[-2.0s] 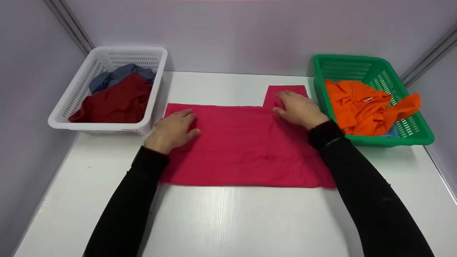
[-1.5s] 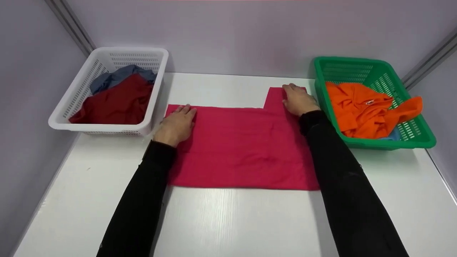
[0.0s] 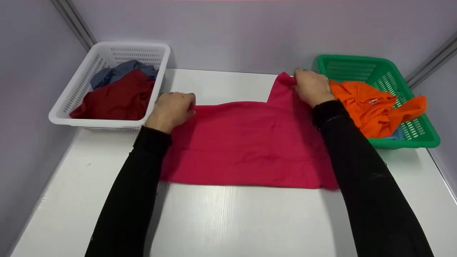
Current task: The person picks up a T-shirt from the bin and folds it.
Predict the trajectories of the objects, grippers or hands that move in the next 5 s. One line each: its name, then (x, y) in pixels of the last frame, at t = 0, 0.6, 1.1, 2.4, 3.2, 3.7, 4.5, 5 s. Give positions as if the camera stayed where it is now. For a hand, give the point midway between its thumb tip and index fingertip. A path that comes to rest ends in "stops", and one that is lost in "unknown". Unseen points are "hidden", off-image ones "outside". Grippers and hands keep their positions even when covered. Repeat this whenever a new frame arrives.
pink T-shirt: (244, 143) (244, 140) (244, 143) (245, 152) (245, 152) (245, 148) (246, 142) (247, 141)
left hand: (190, 109) (185, 99) (178, 105) (174, 134) (200, 135) (213, 146) (228, 154) (236, 159)
right hand: (296, 83) (296, 79) (304, 88) (304, 161) (286, 160) (276, 150) (266, 124) (265, 121)

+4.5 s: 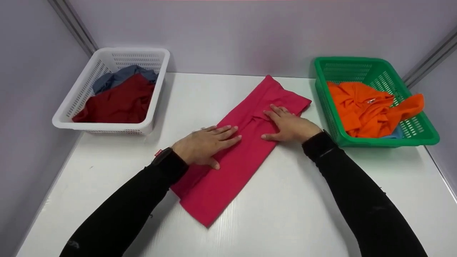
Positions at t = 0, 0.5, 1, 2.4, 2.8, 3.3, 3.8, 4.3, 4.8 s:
pink T-shirt: (244, 143) (246, 142) (253, 143) (254, 142) (253, 138) stops
left hand: (227, 155) (235, 160) (249, 158) unknown
right hand: (264, 125) (263, 122) (257, 130) (255, 133) (255, 129) (261, 143) (285, 163) (271, 181) (274, 166)

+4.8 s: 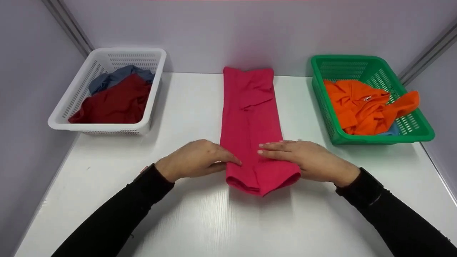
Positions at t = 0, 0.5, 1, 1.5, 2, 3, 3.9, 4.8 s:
pink T-shirt: (252, 134) (251, 127) (250, 122) (250, 118) (249, 119) (249, 116) (248, 111) (246, 121)
left hand: (232, 167) (227, 151) (229, 121) (228, 106) (233, 120) (229, 145) (219, 104) (221, 89)
right hand: (272, 165) (275, 148) (275, 114) (272, 107) (263, 119) (264, 146) (276, 108) (271, 92)

